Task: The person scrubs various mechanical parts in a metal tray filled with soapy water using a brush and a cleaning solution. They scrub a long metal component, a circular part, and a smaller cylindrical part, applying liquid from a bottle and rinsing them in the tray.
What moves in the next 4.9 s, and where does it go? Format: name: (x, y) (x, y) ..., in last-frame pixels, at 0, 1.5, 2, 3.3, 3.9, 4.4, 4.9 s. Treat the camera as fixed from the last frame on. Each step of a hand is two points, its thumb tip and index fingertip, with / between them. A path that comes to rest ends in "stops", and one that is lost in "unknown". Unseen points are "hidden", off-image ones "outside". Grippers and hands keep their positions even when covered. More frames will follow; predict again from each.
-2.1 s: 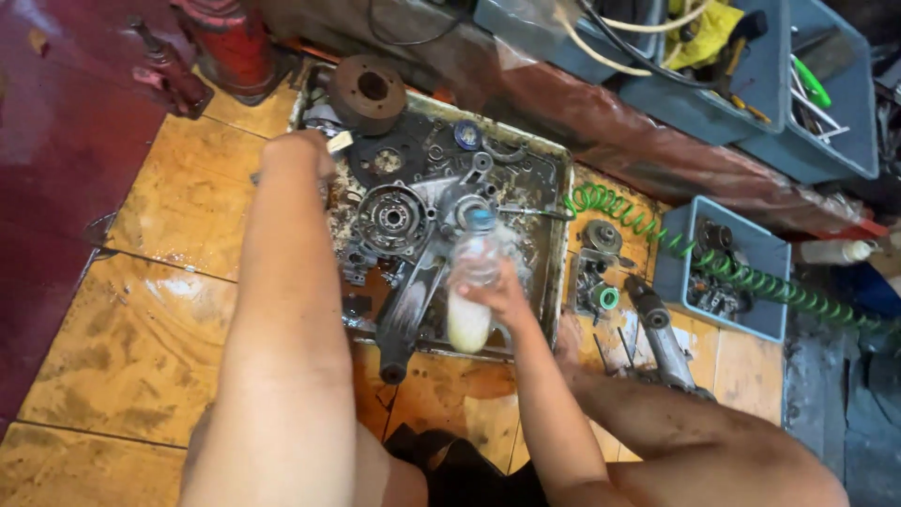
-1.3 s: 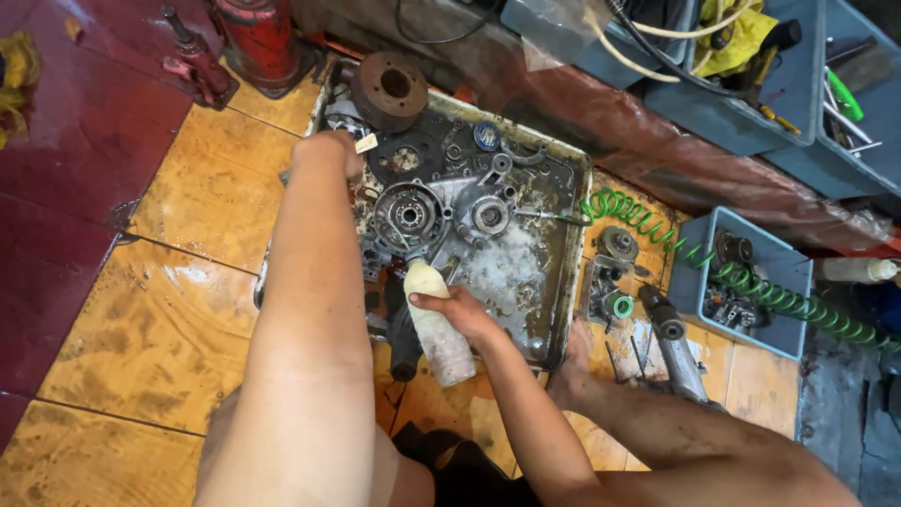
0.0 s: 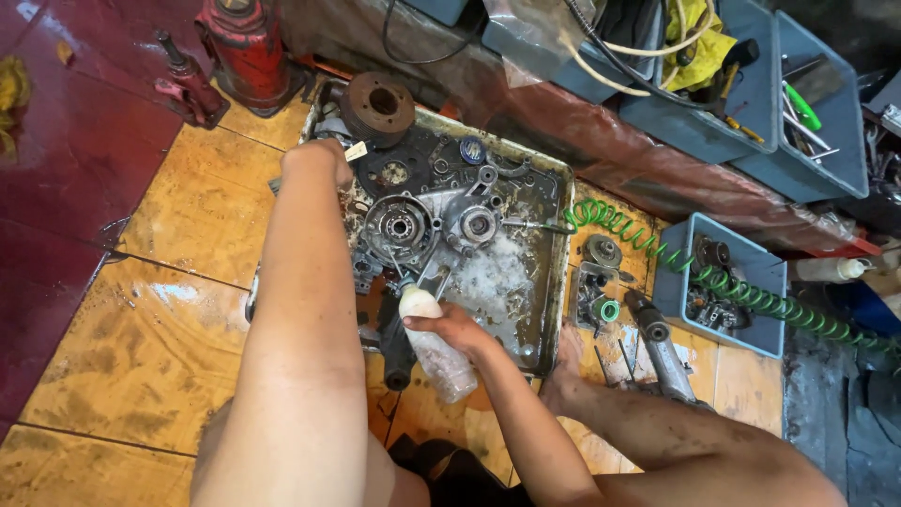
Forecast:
clear plastic bottle with blue cap: (436, 342) (454, 331) (446, 328) (439, 337) (524, 286) stops
paintbrush with black-tipped wooden handle: (355, 151) (353, 153) (354, 154) (350, 152) (348, 157) (356, 175) (380, 215)
left hand: (342, 189)/(326, 172) (338, 189)/(324, 173) (339, 190)/(325, 174) (337, 190)/(321, 173) (332, 176)/(317, 174) (338, 201)/(318, 192) (348, 224)/(327, 225)
right hand: (407, 325)/(419, 322) (424, 313)/(435, 309) (414, 312)/(427, 304) (406, 324)/(419, 316) (503, 280)/(538, 277) (505, 291)/(538, 293) (438, 241)/(442, 236)

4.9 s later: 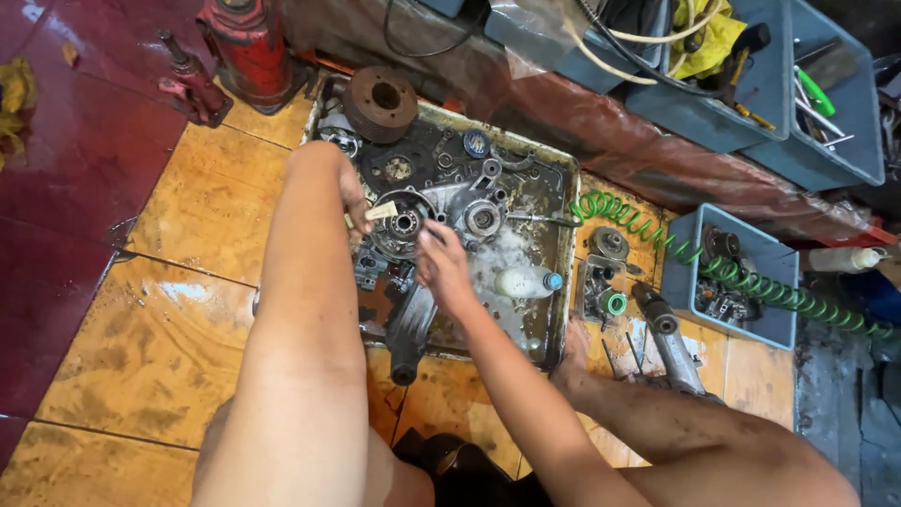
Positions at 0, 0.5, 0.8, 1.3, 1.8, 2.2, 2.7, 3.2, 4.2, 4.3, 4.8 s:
paintbrush with black-tipped wooden handle: (381, 211) (395, 210) (407, 215) (399, 222) (399, 239) (397, 234) (394, 225) (399, 226) (395, 236) (396, 231) (383, 241)
left hand: (350, 220)/(329, 222) (347, 215)/(324, 199) (311, 158)/(304, 158) (307, 155)/(299, 161) (305, 152)/(295, 160) (306, 155)/(299, 161) (306, 160)/(298, 163) (308, 156)/(300, 155) (310, 155)/(300, 155) (309, 154)/(300, 153) (302, 161)/(293, 162)
right hand: (440, 237)/(444, 232) (406, 192)/(401, 199) (399, 210)/(396, 210) (385, 222)/(384, 226) (387, 239)/(390, 248) (389, 237)/(392, 245) (387, 233)/(388, 237) (388, 223)/(385, 231) (387, 245)/(389, 246) (388, 242)/(392, 240) (374, 245)/(378, 249)

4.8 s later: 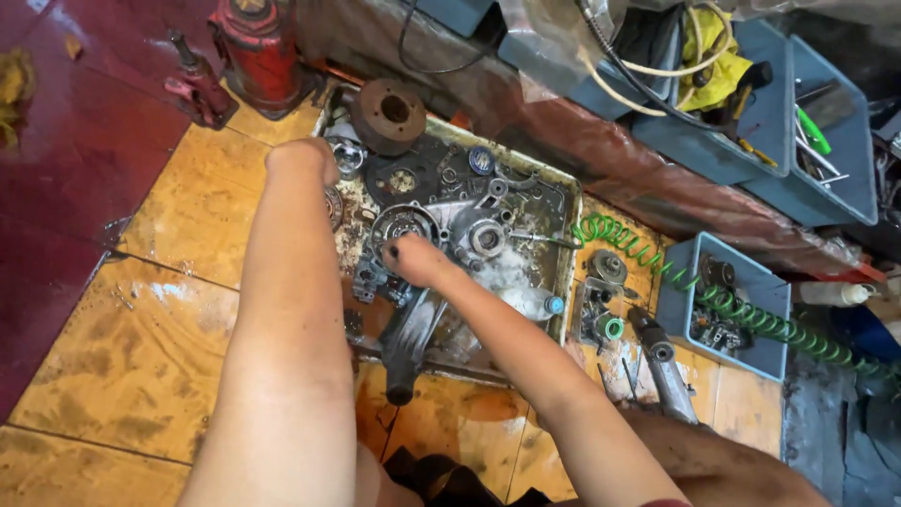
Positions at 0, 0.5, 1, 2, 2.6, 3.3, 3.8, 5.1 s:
paintbrush with black-tipped wooden handle: (394, 252) (408, 252) (431, 283) (436, 297) (438, 293) (784, 153) (692, 253) (569, 313)
small grey metal engine cylinder block: (370, 280) (370, 280) (370, 280) hidden (380, 306) (660, 243) (628, 374) (528, 324)
left hand: (321, 170)/(311, 170) (323, 171)/(313, 166) (331, 172)/(327, 174) (358, 282)/(342, 242) (359, 301)/(343, 280) (554, 208)/(539, 168) (522, 303)/(511, 314) (457, 301)/(472, 310)
right hand: (385, 256)/(388, 260) (399, 251)/(398, 253) (440, 281)/(430, 282) (446, 298)/(442, 295) (446, 288)/(438, 290) (805, 144)/(791, 145) (728, 239)/(696, 241) (582, 313)/(572, 313)

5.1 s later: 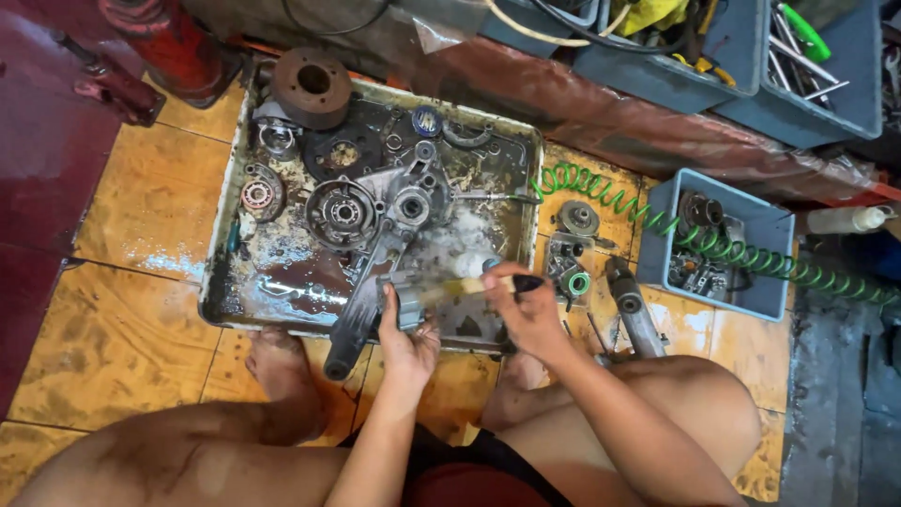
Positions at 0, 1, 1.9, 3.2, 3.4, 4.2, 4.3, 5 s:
paintbrush with black-tipped wooden handle: (479, 284) (499, 255) (503, 259) (487, 292) (485, 284) (457, 301) (454, 307) (449, 307)
small grey metal engine cylinder block: (411, 306) (429, 317) (426, 308) (417, 304) (418, 303) (406, 302) stops
left hand: (384, 283)/(403, 290) (409, 302)/(417, 291) (456, 303)/(425, 286) (400, 290)/(412, 292) (403, 295)/(410, 289) (394, 298)/(402, 296) (397, 297)/(404, 293) (388, 297)/(397, 297)
right hand: (492, 283)/(483, 284) (516, 242)/(506, 247) (526, 248)/(515, 256) (491, 279)/(488, 288) (491, 267)/(485, 278) (460, 301)/(455, 317) (453, 307)/(451, 316) (448, 306)/(440, 310)

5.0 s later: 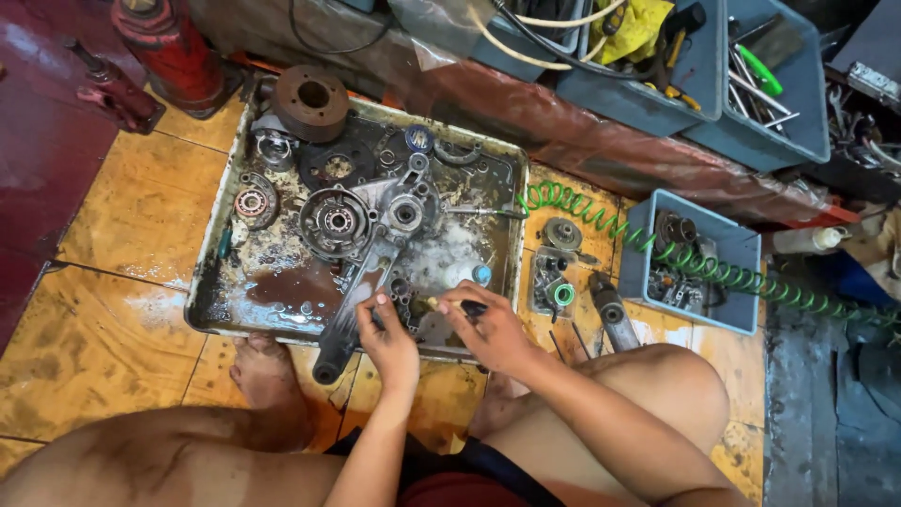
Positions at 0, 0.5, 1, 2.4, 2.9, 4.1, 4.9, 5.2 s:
paintbrush with black-tipped wooden handle: (446, 306) (445, 301) (450, 313) (434, 286) (399, 244) (366, 298) (368, 280) (394, 264)
small grey metal engine cylinder block: (398, 303) (404, 307) (407, 310) (438, 333) (388, 299) (342, 291) (351, 305) (354, 308)
left hand: (383, 299)/(391, 300) (383, 299)/(394, 305) (403, 297)/(405, 300) (392, 304)/(429, 296) (338, 301)/(382, 291) (311, 267)/(344, 258) (325, 273)/(360, 261) (329, 276)/(361, 266)
right hand: (445, 305)/(437, 308) (450, 305)/(442, 303) (451, 303)/(445, 316) (451, 282)/(431, 289) (416, 220)/(398, 241) (383, 303)/(368, 301) (381, 279)/(366, 278) (397, 271)/(388, 264)

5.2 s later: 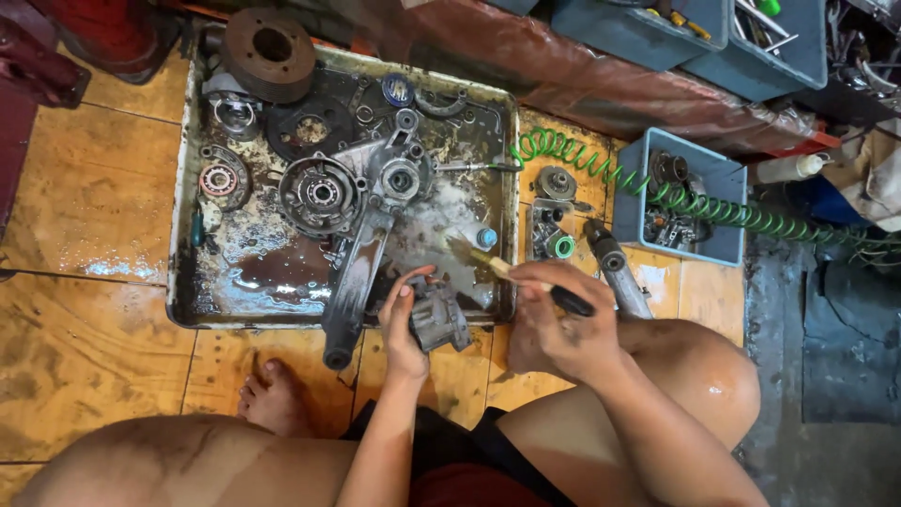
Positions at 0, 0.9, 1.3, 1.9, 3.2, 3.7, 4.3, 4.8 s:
clear plastic bottle with blue cap: (466, 239) (466, 239) (466, 239) (482, 214) (561, 265) (563, 273) (553, 275) (552, 281)
paintbrush with black-tipped wooden handle: (518, 276) (455, 264) (420, 270) (416, 283) stops
left hand: (410, 285)/(433, 266) (408, 298)/(453, 265) (391, 293)/(428, 256) (388, 294)/(418, 264) (399, 282)/(421, 261) (398, 281)/(419, 260) (399, 281)/(419, 261) (405, 281)/(422, 260)
right hand: (525, 285)/(509, 276) (489, 248)/(474, 265) (521, 237)/(526, 203) (466, 216)/(496, 205) (543, 323)/(522, 266) (550, 346)/(537, 292) (540, 349)/(522, 296) (536, 352)/(510, 293)

